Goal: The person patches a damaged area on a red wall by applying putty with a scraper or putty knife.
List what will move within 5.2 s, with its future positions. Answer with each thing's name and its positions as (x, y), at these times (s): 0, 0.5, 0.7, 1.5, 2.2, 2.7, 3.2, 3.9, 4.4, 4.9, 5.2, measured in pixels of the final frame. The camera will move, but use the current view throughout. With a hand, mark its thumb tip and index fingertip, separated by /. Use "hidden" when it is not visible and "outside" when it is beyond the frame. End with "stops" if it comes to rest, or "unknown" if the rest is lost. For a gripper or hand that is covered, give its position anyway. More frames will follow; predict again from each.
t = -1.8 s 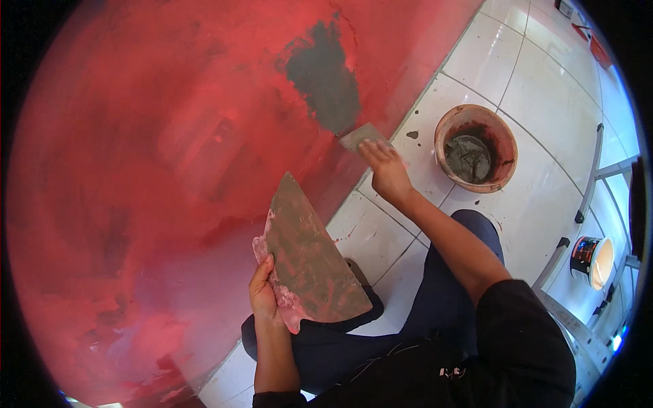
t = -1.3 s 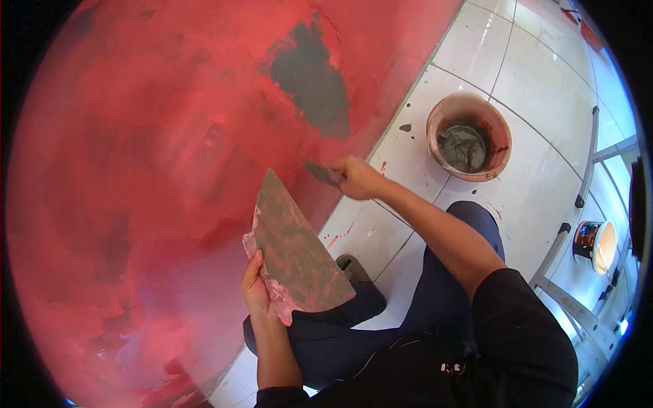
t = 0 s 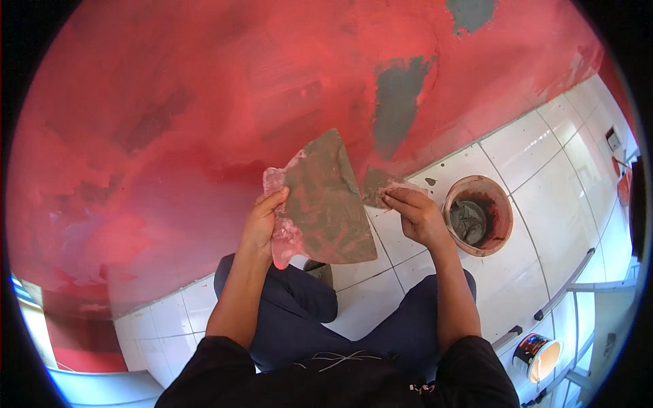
wide pink-stained scraper: (318, 204) (313, 193) (309, 203) (315, 199) (323, 216) (328, 222) (304, 189) (341, 217) (338, 211) (339, 190) (335, 186)
small rectangular putty scraper: (386, 191) (405, 165) (395, 145) (429, 127) (404, 185) (369, 190) (398, 228) (395, 217) (423, 189) (405, 144) (401, 125)
left hand: (285, 191)/(293, 189) (281, 177)/(291, 172) (279, 185)/(288, 179) (284, 183)/(295, 178) (292, 198)/(301, 193) (295, 199)/(304, 196) (279, 189)/(278, 180) (324, 217)/(320, 220) (318, 212)/(316, 213) (315, 185)/(314, 179) (308, 181)/(307, 174)
right hand: (405, 205)/(391, 197) (414, 160)/(411, 159) (406, 138)/(400, 136) (411, 149)/(424, 130) (415, 194)/(420, 166) (383, 214)/(372, 201) (415, 236)/(409, 218) (410, 226)/(407, 207) (439, 199)/(437, 178) (399, 168)/(413, 142) (382, 151)/(404, 128)

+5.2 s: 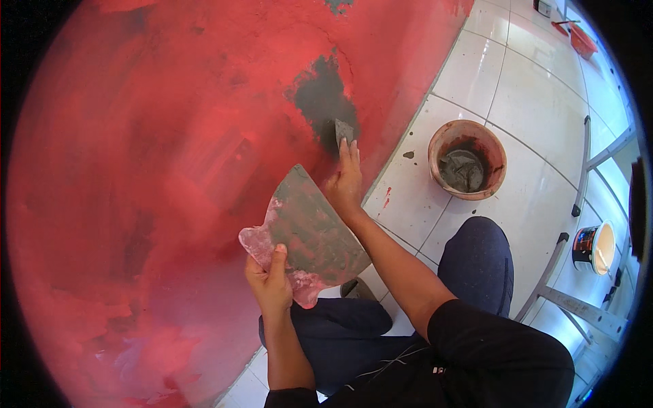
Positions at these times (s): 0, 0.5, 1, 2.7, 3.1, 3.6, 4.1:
wide pink-stained scraper: (306, 237) (282, 252) (291, 249) (285, 260) (283, 260) (288, 256) (283, 260)
small rectangular putty scraper: (344, 139) (342, 136) (337, 124) (316, 140) (343, 125) (344, 141) (322, 133)
left hand: (280, 246)/(277, 240) (248, 254)/(244, 242) (256, 253)/(252, 239) (252, 264)/(250, 249) (251, 265)/(247, 250) (255, 260)/(252, 245) (250, 266)/(245, 251)
right hand: (341, 173)/(349, 141) (342, 170)/(350, 134) (335, 149)/(337, 125) (319, 166)/(318, 149) (350, 154)/(347, 125) (347, 178)/(344, 146) (327, 144)/(317, 130)

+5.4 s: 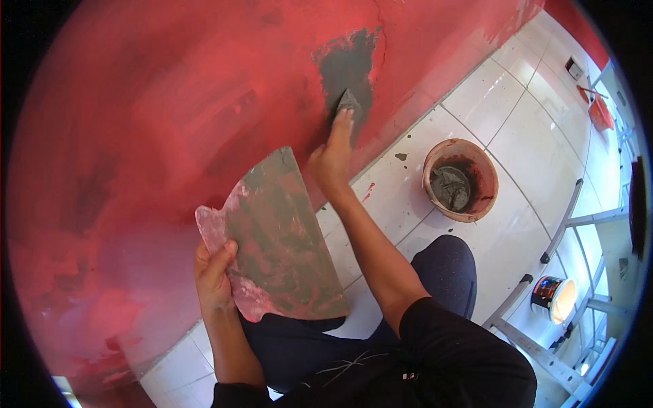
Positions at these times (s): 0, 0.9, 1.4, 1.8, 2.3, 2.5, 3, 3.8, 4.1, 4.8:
wide pink-stained scraper: (276, 245) (275, 243) (283, 246) (278, 246) (272, 246) (272, 243) (274, 240) (290, 247) (272, 250) (283, 299)
small rectangular putty scraper: (348, 109) (354, 112) (373, 106) (391, 103) (338, 107) (383, 123) (372, 91) (372, 146) (362, 103) (422, 166)
right hand: (331, 143)/(347, 108) (359, 151)/(356, 112) (368, 145)/(369, 108) (380, 129)/(397, 99) (329, 152)/(341, 112) (382, 154)/(393, 115) (381, 125)/(363, 99) (383, 138)/(376, 127) (375, 91)/(367, 83) (441, 165)/(435, 148)

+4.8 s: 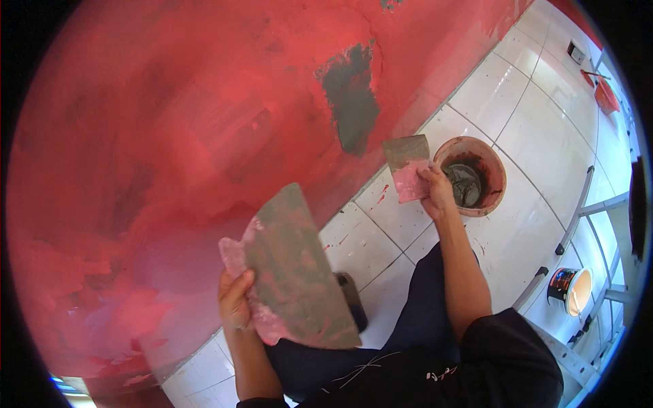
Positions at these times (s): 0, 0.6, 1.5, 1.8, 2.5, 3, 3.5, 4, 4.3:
wide pink-stained scraper: (289, 275) (366, 233) (384, 220) (386, 220) (370, 228) (376, 230) (385, 229) (376, 230) (379, 225)
small rectangular putty scraper: (408, 167) (368, 162) (360, 110) (364, 95) (353, 135) (357, 94) (394, 146) (372, 122) (356, 96)
left hand: (246, 271)/(245, 247) (355, 223)/(356, 220) (372, 210)/(373, 208) (374, 210)/(375, 207) (359, 217)/(360, 215) (362, 219)/(363, 215) (371, 218)/(373, 214) (362, 219)/(364, 215) (365, 215)/(366, 212)
right hand: (424, 166)/(419, 151) (378, 156)/(375, 158) (369, 100)/(366, 98) (378, 83)/(377, 80) (365, 121)/(362, 122) (375, 79)/(371, 74) (405, 133)/(402, 135) (378, 106)/(377, 108) (367, 78)/(362, 75)

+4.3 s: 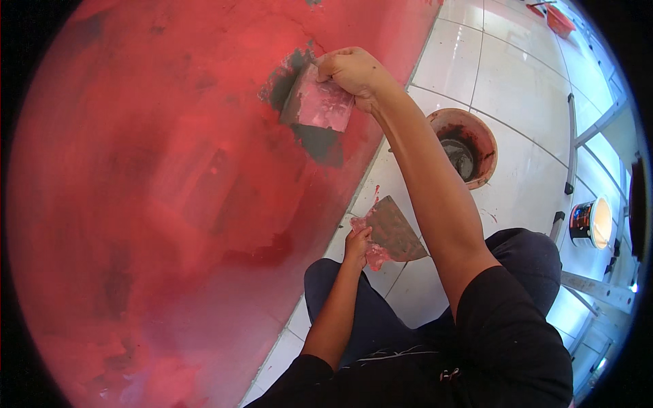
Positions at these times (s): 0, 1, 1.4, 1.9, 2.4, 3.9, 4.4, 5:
wide pink-stained scraper: (388, 234) (388, 236) (393, 236) (392, 238) (380, 239) (367, 195) (370, 190) (348, 178)
small rectangular putty scraper: (318, 100) (326, 113) (357, 107) (378, 177) (351, 158) (378, 172) (419, 159) (431, 193)
left hand: (370, 228)/(370, 223) (369, 230)/(370, 225) (374, 229)/(375, 225) (375, 228)/(376, 224) (363, 232)/(363, 228) (340, 186)/(351, 172) (341, 184)/(349, 171) (331, 187)/(331, 176)
right hand: (325, 76)/(318, 74) (333, 92)/(335, 90) (380, 101)/(370, 91) (386, 168)/(379, 158) (351, 142)/(349, 142) (408, 189)/(379, 181) (446, 171)/(423, 168) (448, 190)/(438, 181)

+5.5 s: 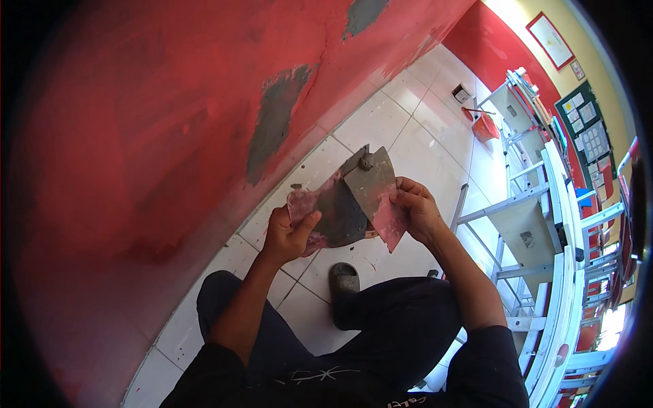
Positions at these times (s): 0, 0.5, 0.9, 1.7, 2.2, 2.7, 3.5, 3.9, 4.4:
wide pink-stained scraper: (329, 212) (325, 220) (312, 269) (318, 262) (311, 269) (313, 269) (325, 262) (327, 261) (331, 257)
small rectangular putty scraper: (377, 197) (381, 186) (304, 188) (283, 130) (265, 184) (300, 134) (304, 128) (287, 149) (327, 148)
left hand: (314, 214)/(317, 209) (311, 230)/(310, 216) (313, 258)/(309, 250) (314, 253)/(312, 245) (312, 257)/(307, 253) (310, 256)/(306, 251) (320, 250)/(318, 242) stops
right hand: (395, 198)/(388, 187) (399, 193)/(391, 173) (324, 181)/(315, 166) (296, 111)/(287, 117) (282, 172)/(272, 175) (316, 120)/(300, 119) (326, 115)/(321, 109) (300, 133)/(295, 135) (334, 130)/(327, 133)

